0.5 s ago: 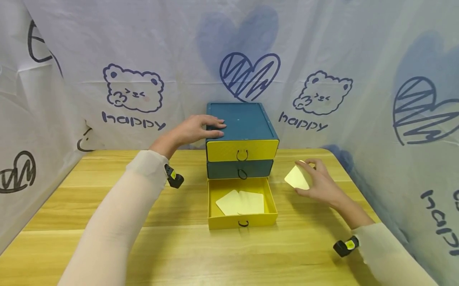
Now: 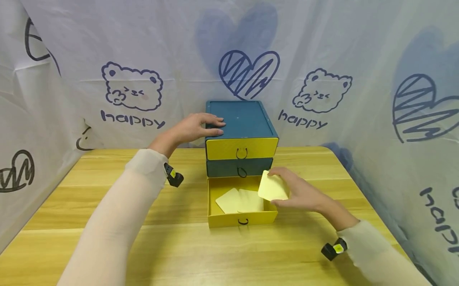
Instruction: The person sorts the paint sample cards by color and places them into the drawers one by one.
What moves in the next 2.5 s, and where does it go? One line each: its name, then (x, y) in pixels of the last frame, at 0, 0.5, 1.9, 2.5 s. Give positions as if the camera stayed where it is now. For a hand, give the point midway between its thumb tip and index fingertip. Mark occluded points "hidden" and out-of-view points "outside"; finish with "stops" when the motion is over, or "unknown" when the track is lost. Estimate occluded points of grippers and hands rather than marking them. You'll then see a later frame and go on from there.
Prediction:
pale yellow paint sample card: (273, 187) (236, 192) (229, 193) (229, 193)
right hand: (265, 186) (231, 194) (243, 221) unknown

